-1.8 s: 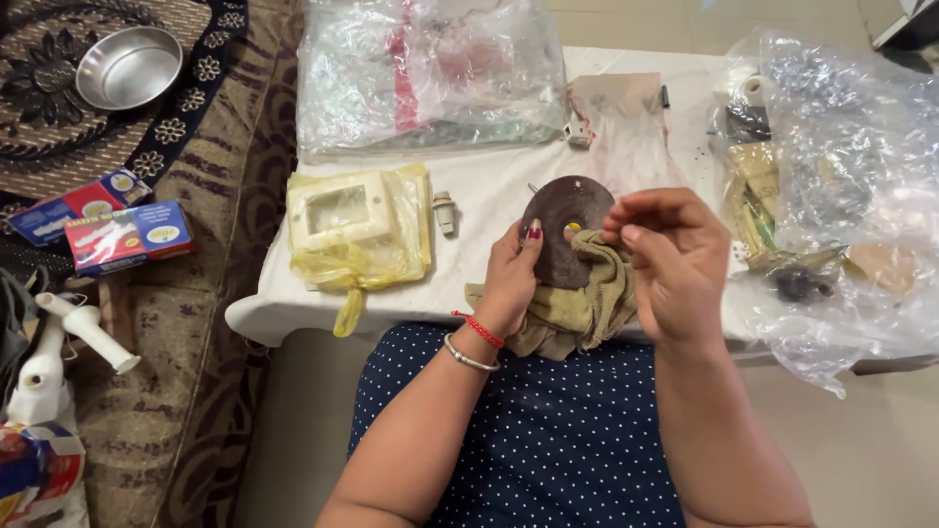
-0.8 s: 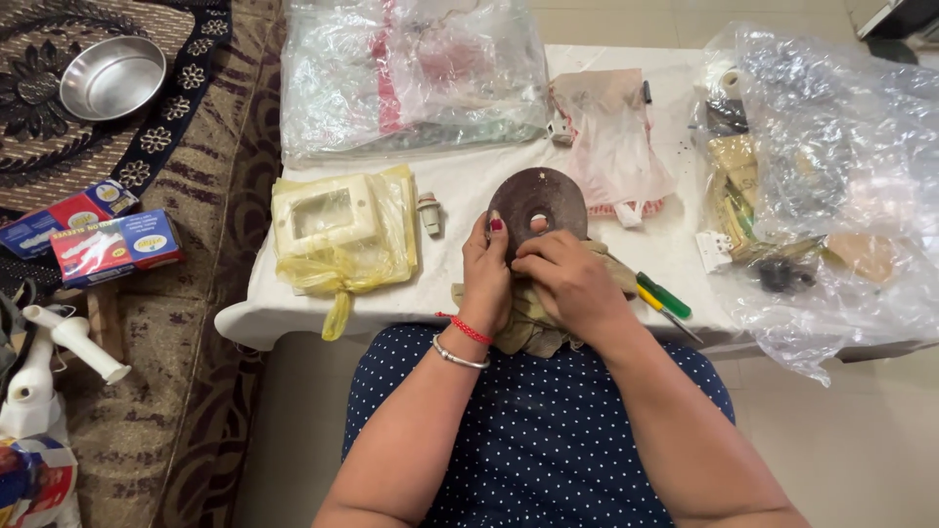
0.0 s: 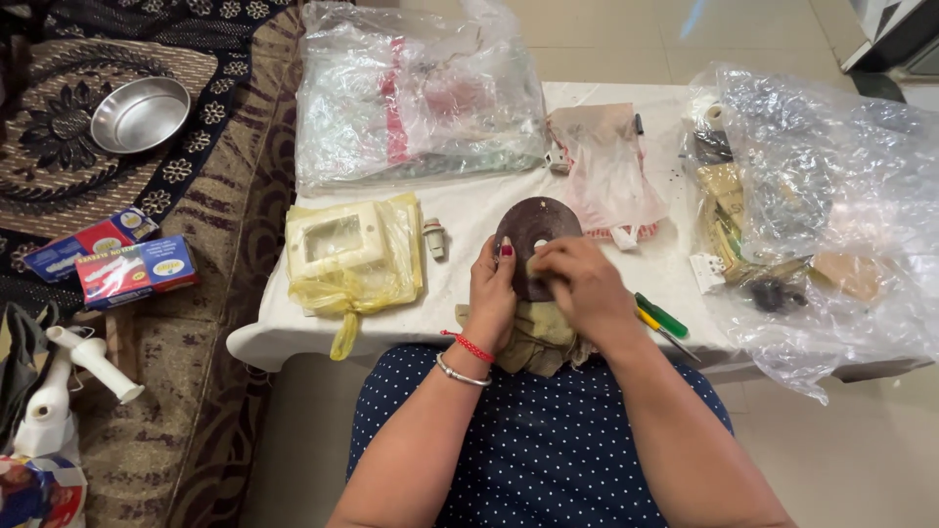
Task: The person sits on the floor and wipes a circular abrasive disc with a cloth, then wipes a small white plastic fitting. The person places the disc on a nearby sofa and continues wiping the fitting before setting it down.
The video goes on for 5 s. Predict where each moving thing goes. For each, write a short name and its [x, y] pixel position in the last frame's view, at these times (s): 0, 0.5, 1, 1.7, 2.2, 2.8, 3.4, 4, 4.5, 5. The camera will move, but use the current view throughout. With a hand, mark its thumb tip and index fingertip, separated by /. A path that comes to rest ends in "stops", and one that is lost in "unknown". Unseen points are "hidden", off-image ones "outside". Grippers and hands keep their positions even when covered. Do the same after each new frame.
right hand: [550, 279]/[538, 268] [532, 272]/[537, 250] [554, 277]/[536, 252] [550, 285]/[528, 269] [537, 286]/[528, 270] [552, 279]/[542, 264] [576, 269]/[566, 257] [586, 263]/[575, 250] [563, 266]/[553, 252] [565, 267]/[557, 250]

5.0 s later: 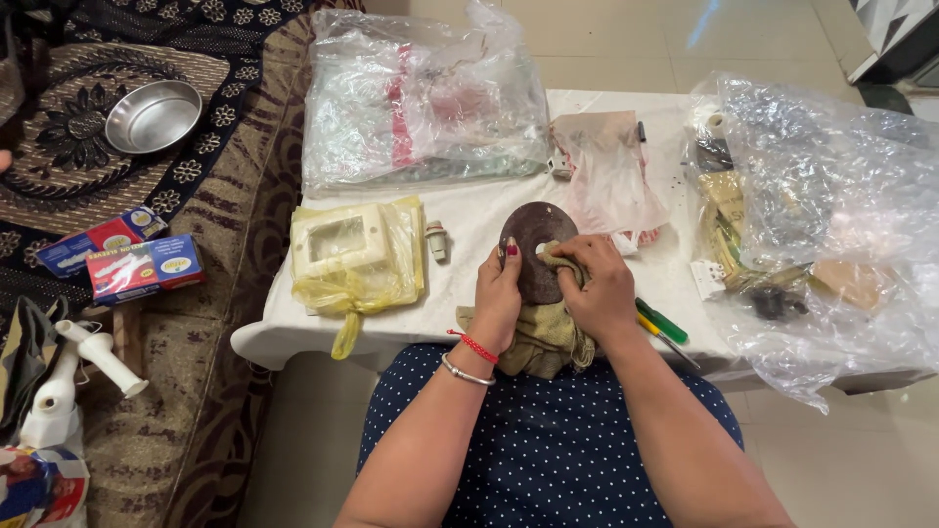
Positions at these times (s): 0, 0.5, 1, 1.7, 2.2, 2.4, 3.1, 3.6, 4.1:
brown circular abrasive disc: [538, 249] [535, 249] [534, 251] [531, 252] [528, 251] [529, 250] [525, 247] [536, 254] [556, 264]
left hand: [514, 245]/[533, 245] [521, 247]/[538, 247] [507, 247]/[522, 244] [495, 242]/[517, 240] [491, 239]/[511, 238] [492, 239]/[512, 235] [487, 237]/[506, 235] [508, 246]/[528, 235] [535, 262]/[562, 257]
right hand: [565, 270]/[558, 253] [561, 263]/[559, 244] [577, 268]/[565, 258] [574, 288]/[567, 270] [547, 309]/[531, 300] [575, 286]/[564, 274] [563, 306]/[547, 296] [564, 261]/[565, 242] [602, 228]/[614, 220]

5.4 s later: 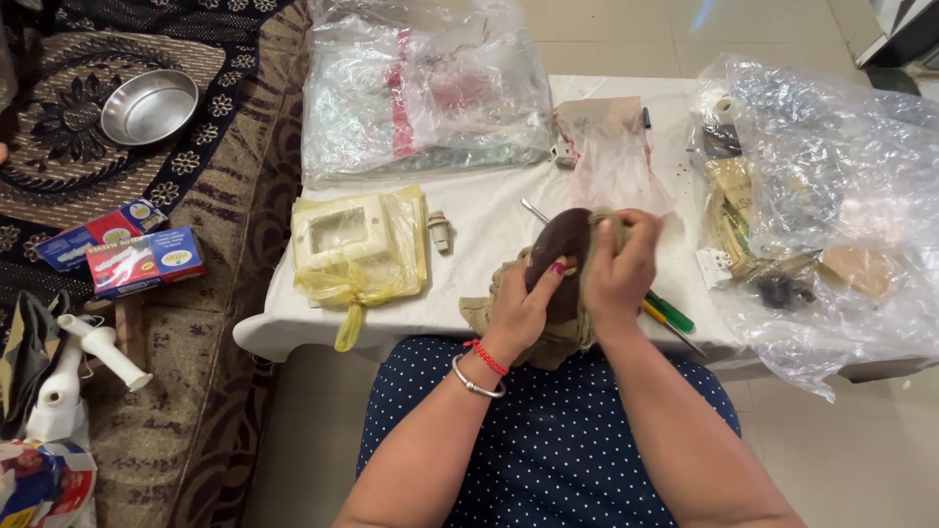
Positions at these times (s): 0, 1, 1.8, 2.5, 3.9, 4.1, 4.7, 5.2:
brown circular abrasive disc: [560, 257] [563, 252] [580, 260] [535, 238] [527, 236] [527, 235] [519, 235] [536, 240]
olive-khaki wiping cloth: [566, 323] [569, 310] [573, 308] [550, 305] [555, 313] stops
left hand: [559, 267]/[566, 262] [566, 268]/[570, 259] [576, 283]/[581, 272] [533, 253]/[536, 244] [465, 232]/[497, 222] [464, 231]/[498, 220] [463, 231]/[489, 225] [490, 234]/[522, 234]
right hand: [607, 219]/[620, 218] [609, 218]/[618, 218] [646, 201]/[651, 205] [563, 241]/[573, 234] [618, 214]/[616, 217] [621, 216]/[619, 219] [570, 236]/[580, 213] [583, 227]/[591, 219]

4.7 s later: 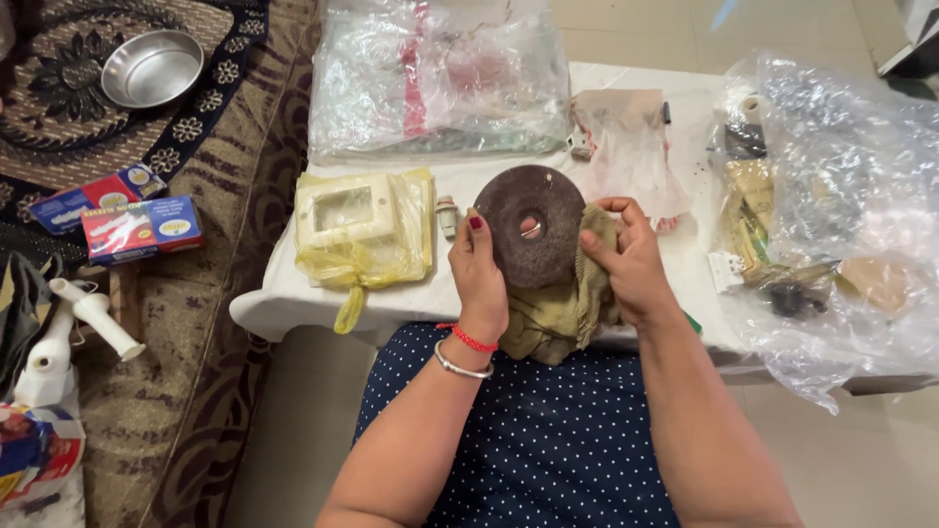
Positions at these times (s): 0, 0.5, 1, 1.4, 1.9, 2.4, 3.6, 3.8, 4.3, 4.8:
brown circular abrasive disc: [530, 226] [548, 231] [544, 236] [372, 239] [58, 295] [48, 313] [62, 308] [56, 322] stops
olive-khaki wiping cloth: [563, 302] [569, 306] [557, 313] [577, 289] [590, 285] [587, 280] [577, 287] [566, 290] [562, 298] [595, 277]
left hand: [475, 218]/[501, 213] [503, 223]/[535, 225] [513, 244]/[513, 259] [328, 290]/[323, 264] [54, 353]/[32, 330] [81, 344]/[54, 321] [79, 333]/[20, 314] [151, 332]/[121, 301] [503, 288]/[501, 284] [631, 260]/[616, 255]
right hand: [585, 229]/[596, 206] [598, 221]/[607, 212] [598, 220]/[610, 212] [596, 228]/[615, 220] [603, 221]/[597, 234] [600, 222]/[603, 244] [592, 230]/[599, 226] [586, 237]/[602, 227] [595, 235]/[618, 229] [635, 229]/[627, 227]

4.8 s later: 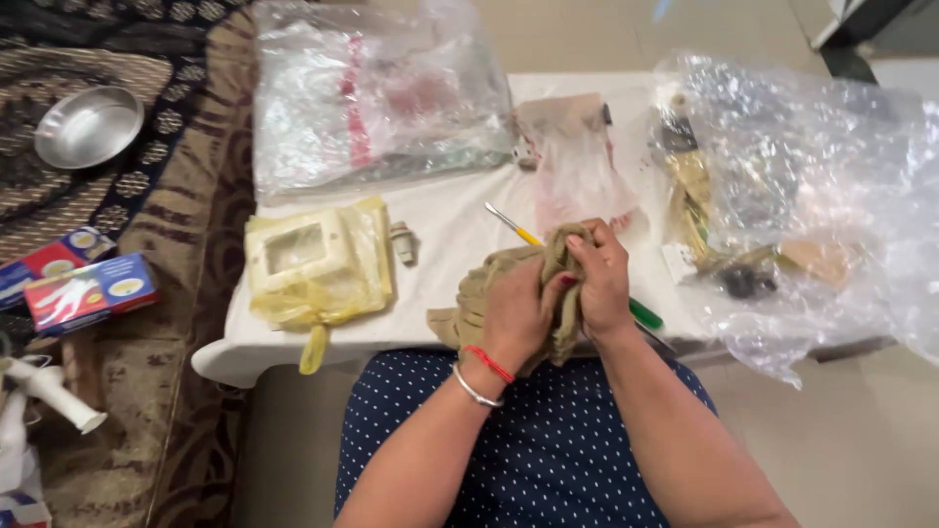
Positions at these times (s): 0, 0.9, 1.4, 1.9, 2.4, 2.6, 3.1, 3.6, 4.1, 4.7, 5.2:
olive-khaki wiping cloth: [540, 290] [550, 289] [537, 300] [524, 294] [511, 284] [509, 289] [512, 296] [513, 288] [514, 287] [514, 297] [513, 295]
small white plastic fitting: [524, 153] [524, 153] [524, 153] [526, 134] [535, 204] [530, 210] [517, 227] [509, 240] hidden hidden [518, 243]
left hand: [571, 271]/[559, 267] [532, 265]/[529, 229] [536, 266]/[519, 235] [503, 244]/[493, 248] [468, 230]/[460, 197] [497, 240]/[489, 207] [522, 253]/[502, 204] [515, 245]/[499, 211] [505, 240]/[500, 214] [519, 253]/[508, 219] [506, 242]/[501, 222]
right hand: [574, 239]/[566, 237] [583, 220]/[574, 224] [535, 191]/[540, 175] [536, 160]/[528, 154] [547, 205]/[541, 185] [527, 234]/[523, 211] [526, 238]/[522, 225] [531, 251]/[537, 231] [531, 246]/[551, 227] [530, 246]/[562, 218] [525, 244]/[570, 212]

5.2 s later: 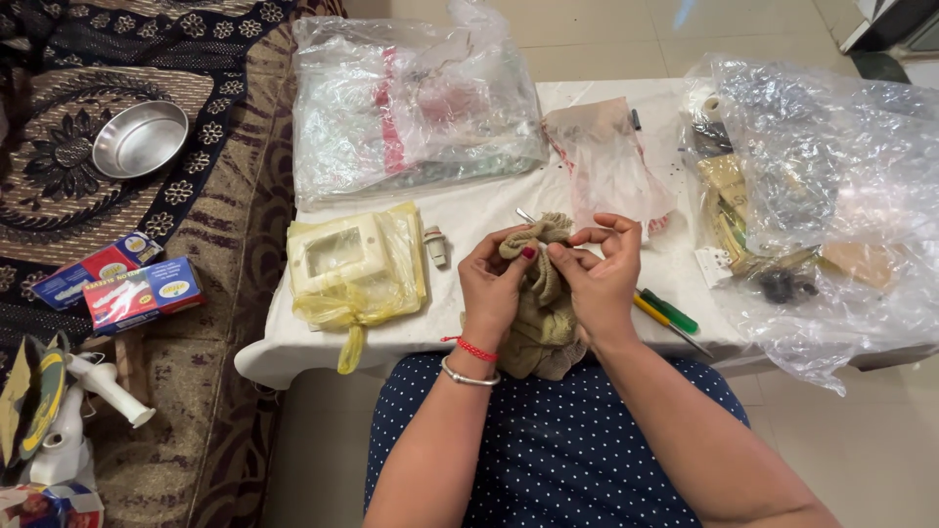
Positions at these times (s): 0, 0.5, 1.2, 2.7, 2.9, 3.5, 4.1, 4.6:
olive-khaki wiping cloth: [540, 301] [538, 301] [541, 298] [537, 308] [538, 308] [542, 305] [540, 305] [562, 295]
small white plastic fitting: [544, 249] [543, 250] [580, 222] [546, 255] [547, 253] [543, 255] [539, 258] [577, 223]
left hand: [533, 249]/[528, 229] [536, 263]/[532, 226] [511, 247]/[516, 218] [529, 255]/[521, 225] [530, 255]/[523, 224] [552, 270]/[542, 230] [523, 251]/[517, 223] [544, 284]/[544, 236]
right hand: [552, 250]/[596, 219] [559, 244]/[587, 221] [599, 221]/[603, 206] [560, 243]/[552, 247] [562, 243]/[551, 247] [564, 245]/[569, 247] [544, 262]/[551, 256] [596, 221]/[603, 216]

